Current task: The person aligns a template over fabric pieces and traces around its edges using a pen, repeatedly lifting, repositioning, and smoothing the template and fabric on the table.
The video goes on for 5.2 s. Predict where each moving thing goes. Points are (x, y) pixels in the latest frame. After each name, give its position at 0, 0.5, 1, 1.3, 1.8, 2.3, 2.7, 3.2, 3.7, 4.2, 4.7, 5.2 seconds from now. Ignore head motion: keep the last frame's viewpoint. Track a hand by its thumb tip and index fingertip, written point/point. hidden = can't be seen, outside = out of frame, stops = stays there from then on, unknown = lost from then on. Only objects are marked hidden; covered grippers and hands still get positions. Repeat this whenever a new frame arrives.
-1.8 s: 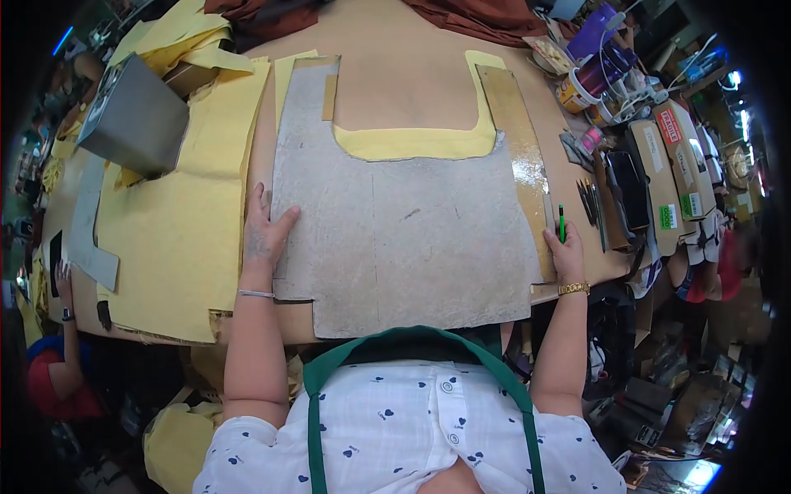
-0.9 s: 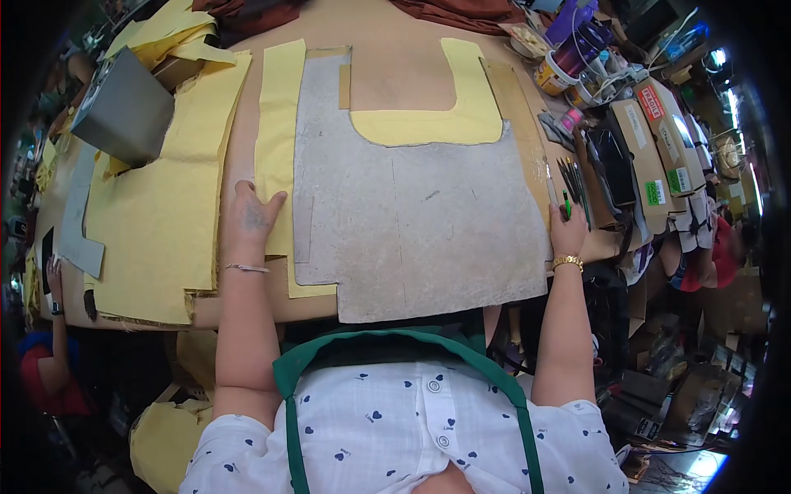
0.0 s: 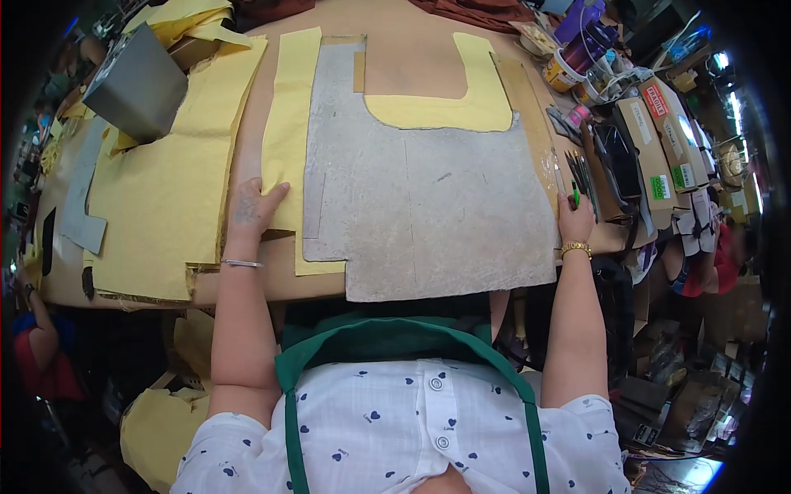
gray cardboard template: (433, 191) (441, 197) (459, 189) (478, 183) (464, 197) (445, 209) (443, 206) (435, 211) (433, 212) (427, 212) (422, 207) (526, 250)
yellow fabric piece: (408, 111) (200, 206) (152, 416) (196, 458) (145, 407) stops
yellow fabric piece: (167, 179) (167, 179) (167, 179) (167, 179) (167, 179) (167, 179) (167, 179) (167, 179) (158, 182) (165, 185) (185, 155) (355, 211)
left hand: (287, 187)/(270, 193) (108, 178)/(130, 130) (115, 481)/(116, 472) outside (126, 342)/(115, 338) (219, 218)/(202, 228) (212, 218)/(204, 223) (206, 214)/(199, 218) (211, 207)/(189, 226) (154, 175)/(151, 183) (215, 69)/(211, 74) (432, 206)/(431, 179)

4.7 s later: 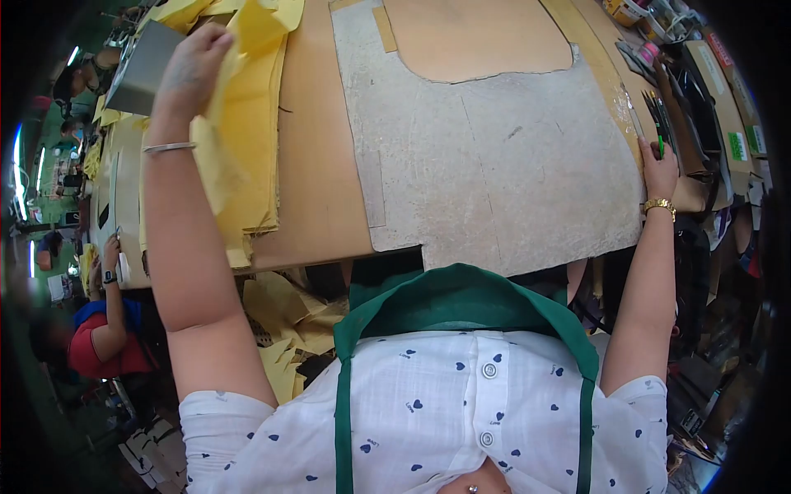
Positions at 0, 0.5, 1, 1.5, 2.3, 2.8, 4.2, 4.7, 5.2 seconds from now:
gray cardboard template: (494, 148) (608, 200) (501, 238) stops
yellow fabric piece: (229, 123) (421, 155) (430, 163) (422, 164) outside (463, 99) (493, 129) (471, 122) (471, 128)
green pen: (660, 148) (661, 147) (598, 167) (593, 178) hidden (647, 138) (564, 99) (565, 100) (580, 110)
left hand: (231, 32)/(229, 39) (507, 145)/(503, 113) (294, 199)/(266, 195) (295, 216)/(283, 215) unknown
right hand: (641, 138)/(654, 147) (645, 139)/(655, 146) (586, 171)/(604, 169) (581, 180)/(599, 181) unknown

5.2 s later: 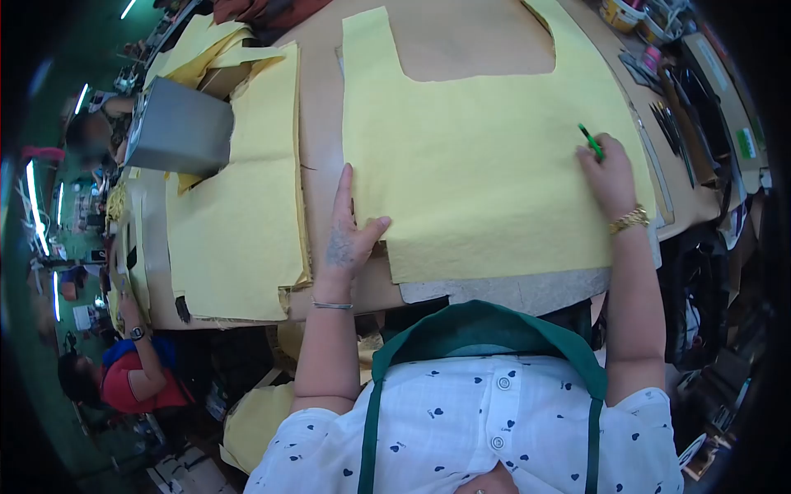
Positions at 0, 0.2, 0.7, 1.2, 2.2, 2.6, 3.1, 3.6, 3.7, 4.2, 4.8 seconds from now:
gray cardboard template: (519, 290) (632, 263) (654, 236) (694, 112) (740, 174) (746, 165) (714, 157) (487, 169) (479, 165) (478, 161) (474, 160)
yellow fabric piece: (488, 173) (486, 192) (487, 188) (488, 183) (478, 165) (480, 166) (512, 274) stops
green pen: (592, 142) (662, 144) (687, 149) hidden hidden hidden (756, 236) (686, 153) (667, 140) (641, 138) (638, 137)
left hand: (386, 222)/(348, 171) (359, 240)/(324, 193) unknown
right hand: (587, 145)/(600, 143) (644, 149)/(659, 148) (671, 152)/(666, 144) unknown

